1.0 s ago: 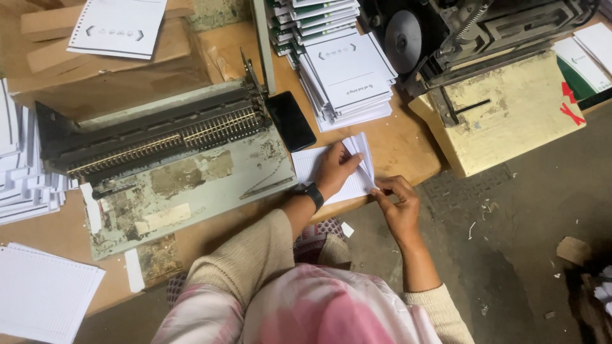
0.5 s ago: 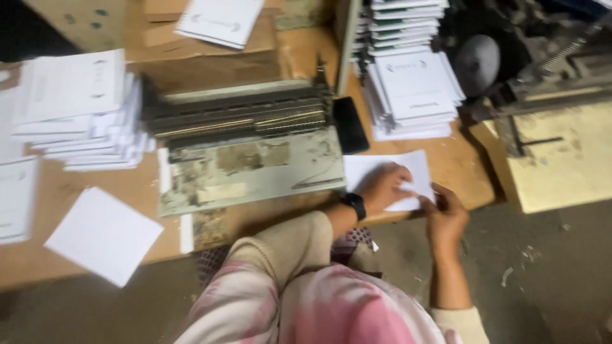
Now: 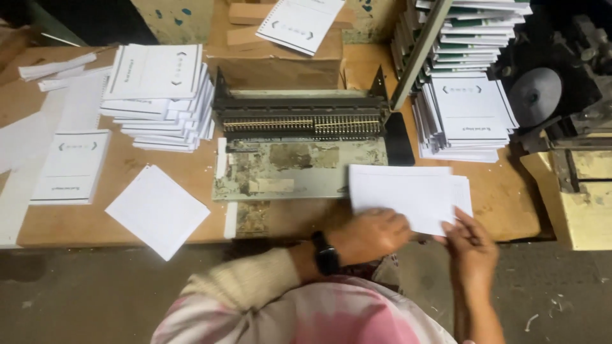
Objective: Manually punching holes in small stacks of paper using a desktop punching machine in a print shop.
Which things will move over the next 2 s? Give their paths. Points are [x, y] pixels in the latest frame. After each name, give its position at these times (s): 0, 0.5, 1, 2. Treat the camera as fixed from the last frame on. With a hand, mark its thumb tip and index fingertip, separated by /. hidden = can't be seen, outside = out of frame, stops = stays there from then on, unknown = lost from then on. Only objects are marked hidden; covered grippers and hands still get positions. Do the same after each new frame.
small stack of lined white sheets: [402, 198] [298, 164] [284, 155] [270, 154]
long metal punching machine lever: [422, 50] [422, 50] [422, 50] [432, 30]
left hand: [406, 234]/[408, 235] [298, 190]/[301, 188] [283, 172]/[285, 168] [267, 175]/[266, 160]
right hand: [444, 225]/[454, 210] [342, 180]/[346, 166] [321, 158]/[326, 148] outside

